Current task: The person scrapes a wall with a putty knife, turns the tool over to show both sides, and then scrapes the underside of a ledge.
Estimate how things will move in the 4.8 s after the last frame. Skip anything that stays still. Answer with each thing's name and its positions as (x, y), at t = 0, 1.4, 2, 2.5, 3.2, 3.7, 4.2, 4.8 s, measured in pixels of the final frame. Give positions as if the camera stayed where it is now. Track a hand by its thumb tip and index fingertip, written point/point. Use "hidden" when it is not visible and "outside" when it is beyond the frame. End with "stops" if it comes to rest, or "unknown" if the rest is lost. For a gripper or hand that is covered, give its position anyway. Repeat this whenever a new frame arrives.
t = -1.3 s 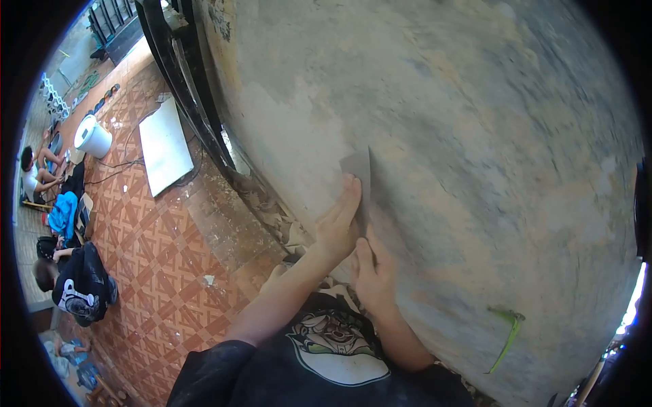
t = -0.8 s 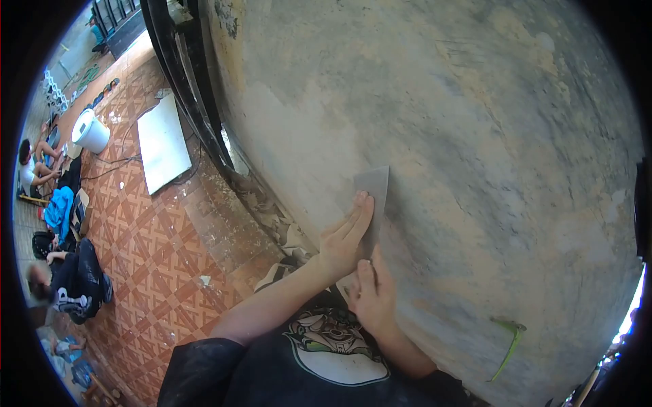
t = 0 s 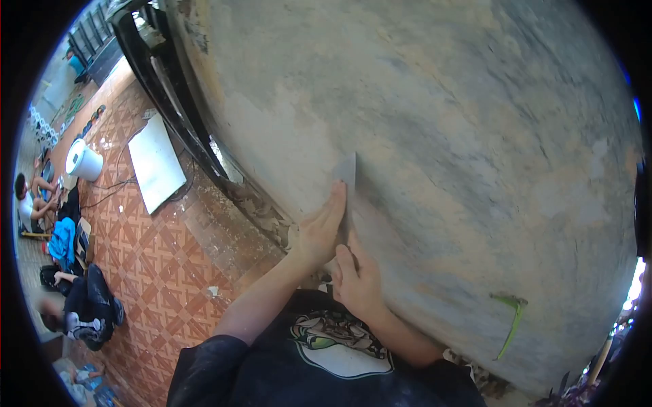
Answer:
putty knife with yellow handle: (346, 209) (344, 210) (352, 206) (358, 219) (325, 217) (337, 292) (364, 363) (413, 355)
left hand: (341, 218)/(338, 184) (337, 216)/(337, 179) (340, 216)/(339, 182) (346, 223)/(348, 193) (307, 222)/(311, 195) (273, 313)/(292, 261) (367, 362)/(358, 330) (408, 355)/(413, 324)
right hand: (346, 247)/(351, 221) (340, 242)/(340, 216) (349, 240)/(341, 226) (358, 247)/(348, 231) (334, 248)/(325, 232) (376, 321)/(350, 303) (386, 368)/(362, 370) (424, 349)/(411, 362)

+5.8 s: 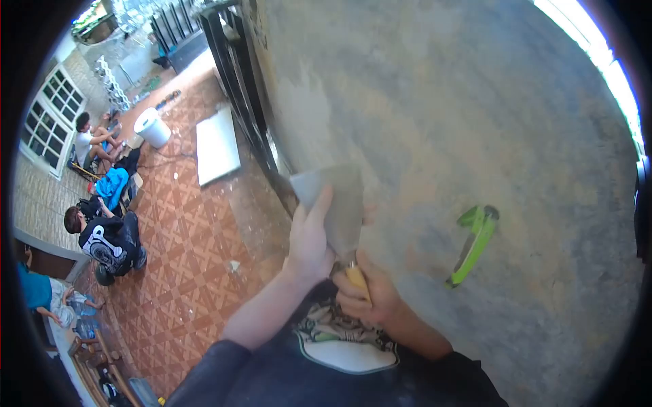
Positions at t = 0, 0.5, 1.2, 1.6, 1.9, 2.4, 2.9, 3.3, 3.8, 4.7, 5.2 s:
putty knife with yellow handle: (343, 230) (338, 175) (342, 133) (322, 116) (329, 125) (342, 136) (334, 141) (339, 149) (337, 150) (324, 133) (342, 135)
left hand: (326, 187)/(345, 180) (328, 144)/(345, 154) (334, 105)/(346, 113) (319, 94)/(332, 101) (324, 108)/(339, 114) (332, 106)/(348, 116) (333, 118)/(343, 128) (337, 121)/(348, 133) (335, 124)/(345, 138) (324, 108)/(337, 120) (338, 100)/(353, 115)
right hand: (363, 254)/(361, 288) (337, 202)/(331, 190) (335, 156)/(345, 147) (315, 132)/(328, 120) (321, 143)/(333, 132) (333, 157)/(342, 149) (322, 158)/(330, 150) (326, 159)/(331, 150) (325, 167)/(328, 161) (316, 153)/(314, 152) (331, 153)/(327, 149)

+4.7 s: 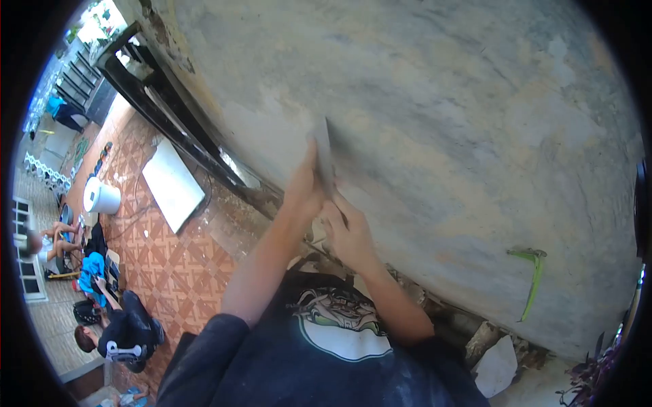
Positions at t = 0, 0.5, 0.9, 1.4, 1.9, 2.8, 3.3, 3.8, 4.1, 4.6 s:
putty knife with yellow handle: (326, 175) (360, 182) (336, 176) (347, 169) (361, 176) (344, 163) (347, 174) (342, 173) (344, 170) (334, 160)
left hand: (312, 141)/(331, 149) (340, 136)/(361, 148) (317, 124)/(338, 139) (315, 123)/(341, 142) (324, 125)/(350, 151) (311, 122)/(333, 145) (320, 124)/(339, 151) (317, 121)/(341, 148) (315, 119)/(343, 145) (307, 112)/(332, 141)
right hand: (330, 208)/(323, 202) (356, 211)/(344, 203) (336, 203)/(324, 210) (351, 191)/(340, 193) (360, 207)/(353, 225) (342, 198)/(335, 192) (341, 191)/(336, 211) (348, 203)/(337, 229) (351, 200)/(343, 230) (344, 186)/(334, 213)

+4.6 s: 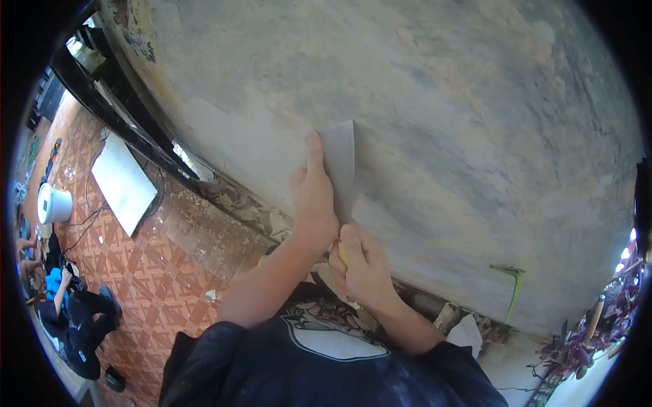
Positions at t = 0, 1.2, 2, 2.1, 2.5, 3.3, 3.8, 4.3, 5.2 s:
putty knife with yellow handle: (343, 191) (352, 209) (350, 200) (361, 208) (346, 199) (345, 197) (335, 178) (361, 209) (309, 195)
left hand: (313, 131)/(338, 166) (326, 172)/(351, 188) (319, 161)/(345, 167) (333, 165)/(359, 173) (317, 160)/(343, 169) (316, 160)/(341, 167) (302, 143)/(328, 141) (330, 162)/(355, 169) (278, 150)/(302, 161)
right hand: (354, 220)/(342, 248) (364, 242)/(355, 214) (360, 227)/(352, 201) (367, 233)/(360, 206) (356, 230)/(351, 203) (356, 232)/(349, 207) (346, 212)/(332, 196) (367, 235)/(355, 214) (316, 229)/(311, 194)

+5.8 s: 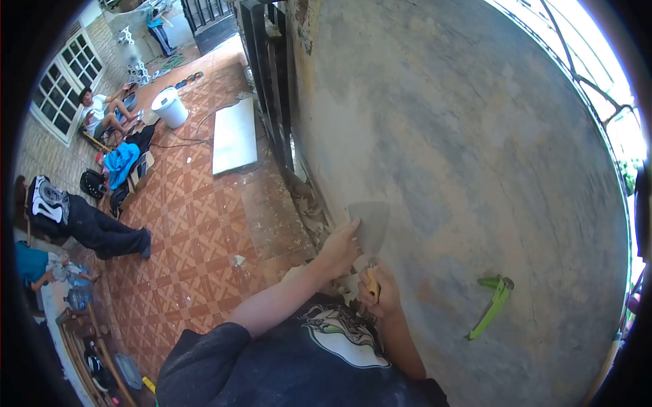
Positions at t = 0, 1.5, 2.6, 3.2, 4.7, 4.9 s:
putty knife with yellow handle: (371, 242) (356, 304) (384, 299) (419, 283) (420, 258) (420, 257)
left hand: (357, 221)/(366, 219) (345, 277)/(360, 263) (408, 323)/(399, 312) (436, 300)/(420, 291) (430, 272)/(419, 268) (430, 268)/(420, 264)
right hand: (379, 264)/(368, 263) (377, 325)/(355, 316) (389, 331)/(379, 329) (417, 311)/(409, 312) (417, 297)/(408, 303) (412, 295)/(408, 301)

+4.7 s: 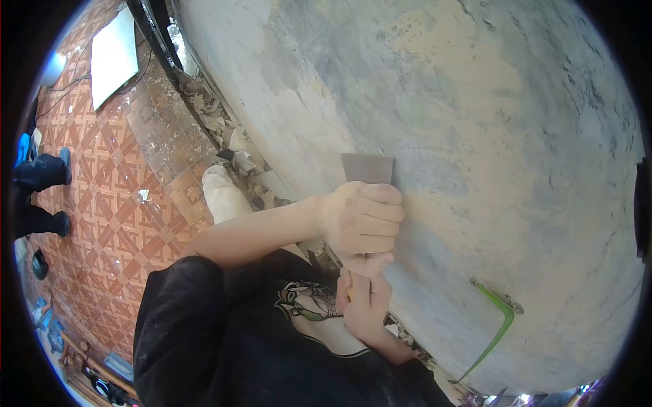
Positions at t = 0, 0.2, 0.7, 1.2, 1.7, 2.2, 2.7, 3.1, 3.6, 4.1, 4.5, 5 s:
putty knife with yellow handle: (367, 209) (367, 208) (359, 207) (325, 173) (310, 250) (313, 284) (332, 251) (348, 212) (350, 191) (357, 190) (342, 182) (359, 186)
left hand: (390, 249)/(369, 237) (390, 244)/(370, 231) (383, 239)/(361, 230) (345, 185)/(329, 190) (329, 248)/(304, 219) (334, 288)/(310, 260) (349, 257)/(325, 206) (354, 222)/(341, 175) (354, 205)/(330, 159) (352, 208)/(338, 165) (343, 206)/(331, 163) (353, 210)/(346, 167)
right hand: (364, 267)/(352, 277) (358, 269)/(351, 273) (356, 263)/(348, 280) (327, 225)/(318, 225) (315, 300)/(307, 258) (321, 318)/(306, 283) (326, 289)/(328, 252) (346, 250)/(337, 229) (344, 232)/(329, 229) (328, 235)/(324, 227) (314, 230)/(313, 226) (317, 240)/(317, 233)

